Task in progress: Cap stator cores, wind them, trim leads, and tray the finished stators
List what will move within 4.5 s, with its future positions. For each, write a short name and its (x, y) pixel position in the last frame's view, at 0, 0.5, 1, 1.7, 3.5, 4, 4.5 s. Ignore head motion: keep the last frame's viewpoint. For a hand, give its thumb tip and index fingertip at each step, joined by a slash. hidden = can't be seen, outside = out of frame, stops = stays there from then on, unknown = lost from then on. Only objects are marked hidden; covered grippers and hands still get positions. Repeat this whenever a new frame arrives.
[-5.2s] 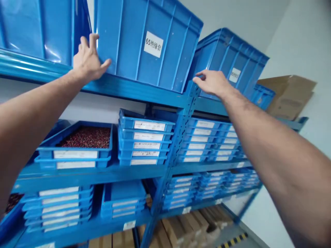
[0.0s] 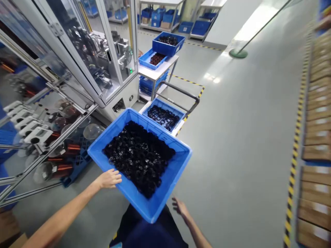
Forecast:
large blue plastic bin: (140, 160) (136, 159) (138, 157) (143, 143) (134, 130) stops
left hand: (120, 186)/(118, 181) (96, 181)/(94, 171) (108, 184)/(104, 189) (115, 167)/(112, 171) (140, 153)/(121, 146) (142, 152)/(124, 144) (147, 152)/(124, 141)

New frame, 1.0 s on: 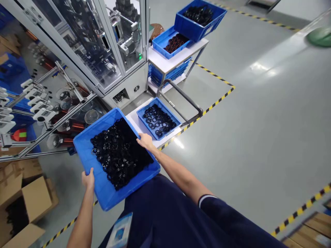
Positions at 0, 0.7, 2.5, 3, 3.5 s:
large blue plastic bin: (117, 156) (123, 145) (118, 132) stops
left hand: (91, 168)/(88, 171) (99, 157)/(96, 160) (125, 150)/(111, 139) (127, 150)/(114, 138) (131, 151)/(113, 136)
right hand: (135, 140)/(138, 137) (143, 129)/(145, 127) unknown

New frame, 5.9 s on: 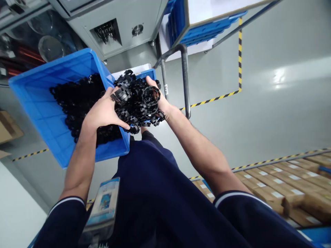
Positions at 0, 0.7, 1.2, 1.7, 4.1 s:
bunch of black plastic caps: (137, 101) (142, 92) (138, 93) hidden hidden
left hand: (129, 129)/(127, 91) (139, 106)/(134, 88) (130, 113)/(128, 106) (87, 124)/(71, 119) (109, 136)/(96, 120)
right hand: (143, 74)/(127, 82) (148, 77)/(141, 91) (141, 93)/(147, 91) (98, 112)/(104, 106) unknown

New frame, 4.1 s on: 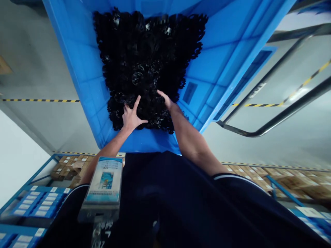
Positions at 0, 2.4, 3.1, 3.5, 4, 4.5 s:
bunch of black plastic caps: (149, 105) (205, 95) (208, 100) hidden hidden hidden
left hand: (146, 121)/(137, 96) (194, 108)/(194, 89) (197, 111)/(201, 95) (213, 81)/(232, 48) (210, 72)/(206, 60) (204, 123)/(206, 113)

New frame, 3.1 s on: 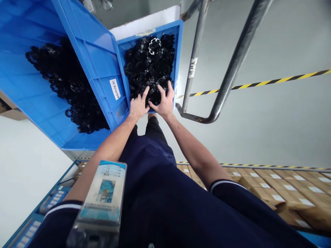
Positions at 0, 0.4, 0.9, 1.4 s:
left hand: (147, 104)/(146, 88) (140, 73)/(136, 40) (144, 64)/(139, 55) (121, 114)/(119, 105)
right hand: (148, 101)/(157, 86) (150, 63)/(149, 64) (152, 103)/(153, 90) (159, 85)/(169, 69)

